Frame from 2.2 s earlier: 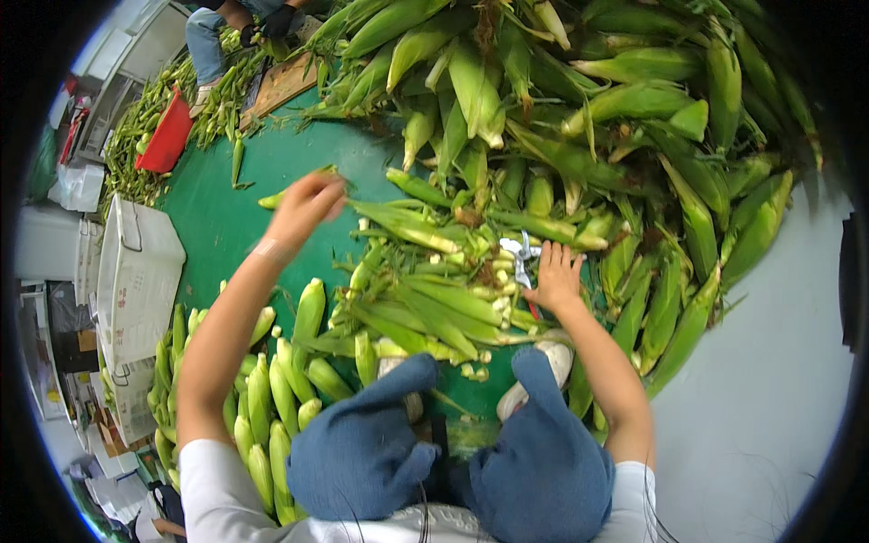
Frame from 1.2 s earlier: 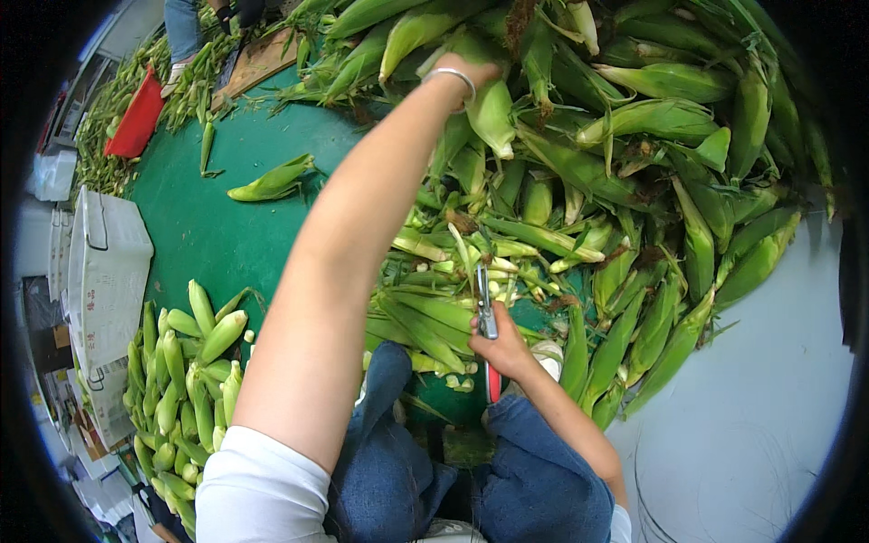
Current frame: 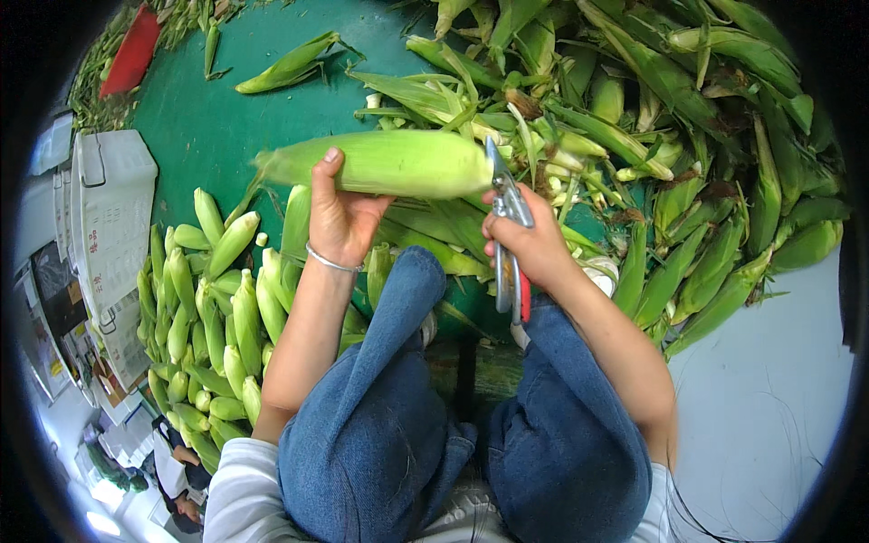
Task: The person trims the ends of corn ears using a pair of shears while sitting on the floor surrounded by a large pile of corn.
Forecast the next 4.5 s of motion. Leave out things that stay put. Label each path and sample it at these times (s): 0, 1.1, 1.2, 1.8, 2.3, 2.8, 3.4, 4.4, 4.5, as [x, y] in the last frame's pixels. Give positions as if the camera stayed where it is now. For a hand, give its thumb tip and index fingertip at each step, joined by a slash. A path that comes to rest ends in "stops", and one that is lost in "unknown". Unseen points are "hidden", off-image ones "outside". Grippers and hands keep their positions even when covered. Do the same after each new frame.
red-handled pruning shears: [511, 224] [544, 230] [529, 228] [561, 261] [562, 204] [539, 214] [422, 181] [554, 225] [539, 228]
green corn ear: [380, 163] [481, 211] [491, 218] [542, 223] [507, 188] [193, 280] [375, 230] hidden hidden
left hand: [329, 152]/[359, 143] [463, 153]/[499, 155] [467, 157]/[482, 152] [531, 221]/[511, 248] [525, 253]/[505, 172] [243, 283]/[208, 261] [437, 288]/[414, 200] [298, 213]/[293, 184] [324, 180]/[318, 149]
right hand: [488, 227]/[487, 204] [502, 265]/[522, 199] [484, 259]/[513, 191] [512, 280]/[537, 207] [534, 211]/[543, 171] [510, 230]/[517, 191] [377, 210]/[394, 144] [536, 238]/[534, 203] [527, 243]/[524, 207]

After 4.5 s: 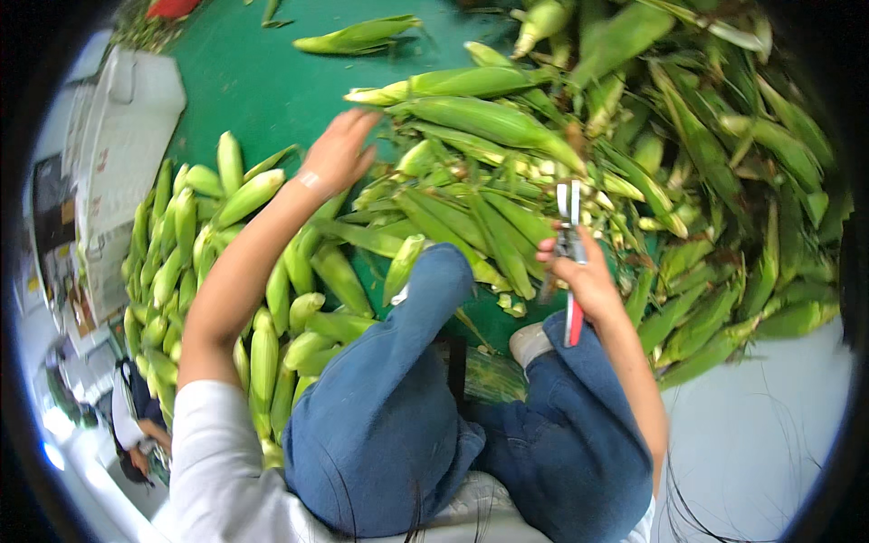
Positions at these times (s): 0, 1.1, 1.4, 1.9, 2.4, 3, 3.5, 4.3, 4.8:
red-handled pruning shears: [569, 252] [542, 273] [531, 239] [532, 248] [546, 275] [552, 251] [571, 254] [572, 272] [552, 281]
green corn ear: [489, 124] [464, 197] [453, 218] [468, 178] [433, 128] [448, 177] [457, 221] hidden hidden
left hand: [369, 155]/[371, 122] [403, 225]/[393, 165] [407, 216]/[403, 179] [461, 149]/[466, 150] [383, 106]/[401, 94] [423, 108]/[462, 145] [496, 195]/[483, 203] [282, 272]/[279, 267] [446, 109]/[436, 75]
right hand: [555, 264]/[558, 230] [535, 249]/[529, 230] [514, 265]/[532, 209] [524, 267]/[535, 224] [530, 273]/[532, 252] [538, 263]/[540, 218] [554, 267]/[556, 226] [550, 287]/[552, 247] [537, 293]/[544, 254]

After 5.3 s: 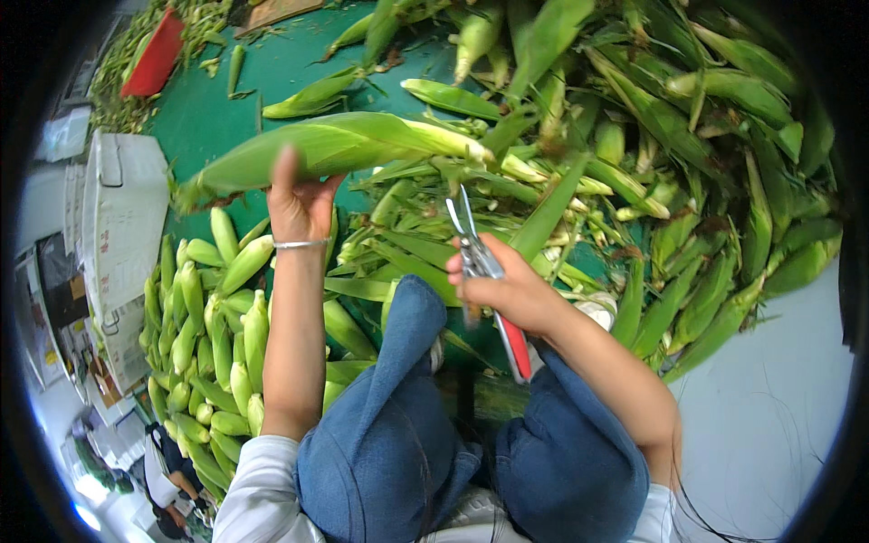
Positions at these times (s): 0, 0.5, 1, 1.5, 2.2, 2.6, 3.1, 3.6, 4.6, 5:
red-handled pruning shears: [485, 276] [502, 260] [539, 254] [489, 257] [522, 244] [510, 246] [507, 255] [535, 212] [578, 257] [581, 261]
long-stalked green corn ear: [326, 147] [346, 195] [360, 194] [364, 190] [450, 209] [437, 247] [457, 219] [473, 241] hidden hidden
plump green corn ear: [550, 38] [550, 38] [550, 38] [550, 38] [550, 38] [550, 38] [550, 38] [550, 38] [552, 19] [520, 153]
left hand: [282, 151]/[296, 136] [313, 188]/[311, 176] [308, 175]/[323, 160] [333, 174]/[320, 166] [448, 247]/[430, 199] [467, 226]/[458, 193] [435, 158]/[481, 174] [473, 196]/[489, 189] [555, 61]/[509, 48] [425, 207]/[404, 179]
right hand: [461, 290]/[454, 252] [485, 252]/[486, 235] [512, 265]/[516, 239] [471, 257]/[477, 233] [515, 256]/[516, 211] [511, 248]/[524, 204] [500, 256]/[506, 216] [523, 216]/[541, 188] [569, 264]/[588, 239] [566, 272]/[569, 252]

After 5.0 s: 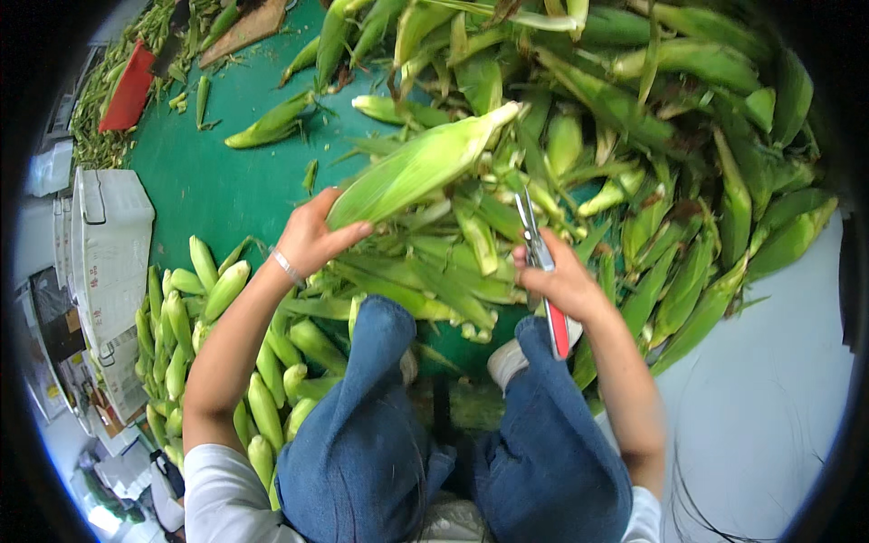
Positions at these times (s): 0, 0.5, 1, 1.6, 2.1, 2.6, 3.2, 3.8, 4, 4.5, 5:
red-handled pruning shears: [539, 262] [502, 289] [480, 270] [467, 288] [425, 259] [464, 287] [462, 272] [450, 282] [582, 288] [635, 240] [523, 267]
plump green corn ear: [414, 170] [370, 269] [389, 238] [343, 226] [345, 240] [333, 214] [328, 240] [374, 292] hidden hidden hidden
pale green corn ear: hidden hidden hidden [573, 306] [573, 306] [573, 306] [573, 306] [573, 306] [582, 284] [598, 243] [426, 219]
left hand: [372, 225]/[353, 199] [310, 316]/[297, 261] [310, 222]/[331, 215] [299, 215]/[309, 198] [313, 198]/[332, 199] [281, 207]/[306, 195] [319, 197]/[353, 204] [382, 258]/[394, 245] [265, 311]/[269, 310] [372, 284]/[369, 239] [385, 266]/[380, 227]
right hand: [523, 275]/[527, 254] [482, 285]/[479, 266] [447, 302]/[456, 249] [450, 294]/[442, 267] [437, 274]/[433, 227] [453, 302]/[447, 266] [454, 290]/[451, 228] [448, 306]/[444, 265] [562, 297]/[579, 275] [602, 232]/[642, 214] [515, 275]/[509, 245]

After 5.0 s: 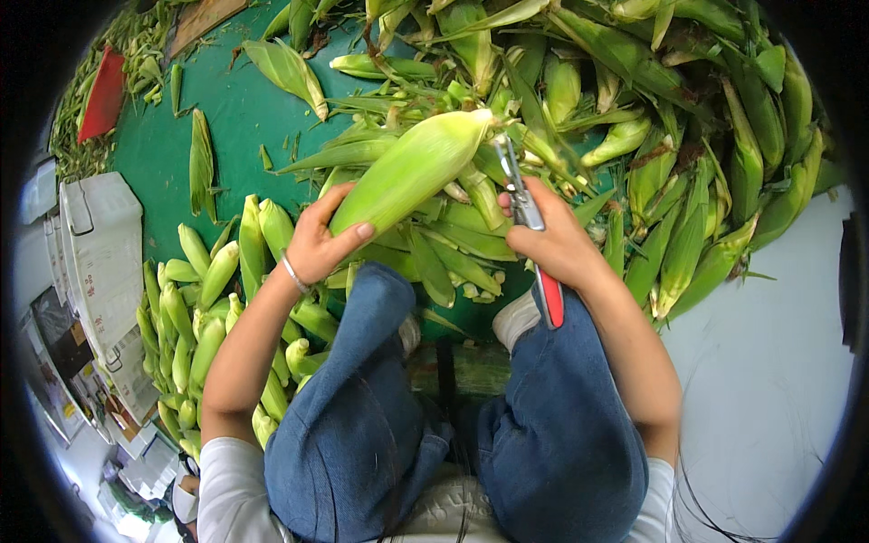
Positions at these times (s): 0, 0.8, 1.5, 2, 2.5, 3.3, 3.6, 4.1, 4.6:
red-handled pruning shears: [527, 221] [452, 227] [508, 239] [573, 216] [537, 223] [491, 219] [438, 238] [522, 246] [469, 221]
pale green corn ear: [410, 172] [395, 218] [371, 229] hidden hidden hidden hidden hidden hidden
leafy green corn ear: [288, 73] [288, 73] [288, 73] [288, 73] [288, 73] [288, 79] [248, 148] [284, 182] [304, 154]
left hand: [374, 229]/[366, 188] [375, 168]/[384, 157] [419, 185]/[425, 189] [335, 163]/[319, 154] [257, 273]/[251, 277] [267, 94]/[284, 79] [238, 139]/[242, 123] [264, 182]/[268, 160] [271, 157]/[289, 143]
right hand: [518, 230]/[509, 197] [422, 250]/[443, 193] [493, 247]/[483, 204] [533, 227]/[536, 183] [513, 239]/[512, 197] [474, 245]/[470, 191] [425, 251]/[403, 217] [501, 213]/[492, 186] [451, 240]/[449, 191]

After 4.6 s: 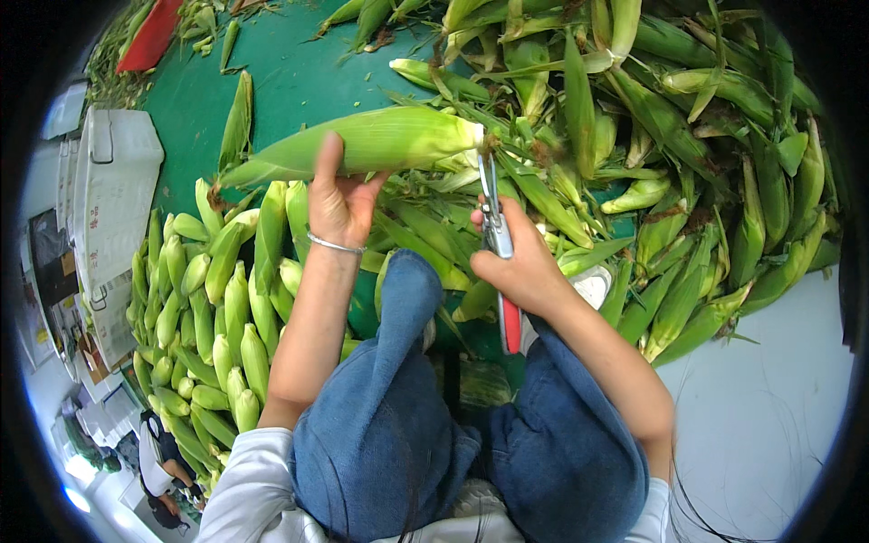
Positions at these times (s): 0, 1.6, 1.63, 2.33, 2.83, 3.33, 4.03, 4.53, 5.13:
red-handled pruning shears: [497, 240] [583, 223] [565, 236] [558, 253] [683, 317] [671, 297] [510, 261] [549, 241] [519, 266]
leafy green corn ear: [360, 144] [477, 232] [484, 229] [539, 237] [204, 243] hidden hidden hidden hidden
green corn ear with brown silk: [683, 291] [683, 291] [683, 291] [683, 291] [683, 291] [656, 249] [402, 163] [399, 175] [414, 184]
left hand: [329, 138]/[344, 130] [490, 198]/[505, 182] [493, 201]/[506, 180] [540, 241]/[517, 263] [156, 315]/[166, 307] [171, 386]/[178, 377] [365, 150]/[368, 146] [344, 168]/[363, 151] [369, 162]/[391, 157]
right hand: [479, 253]/[484, 210] [538, 235]/[566, 182] [524, 247]/[555, 185] [518, 267]/[539, 198] [664, 302]/[693, 308] [655, 297]/[666, 261] [499, 254]/[490, 237] [536, 236]/[530, 212] [501, 247]/[502, 226]

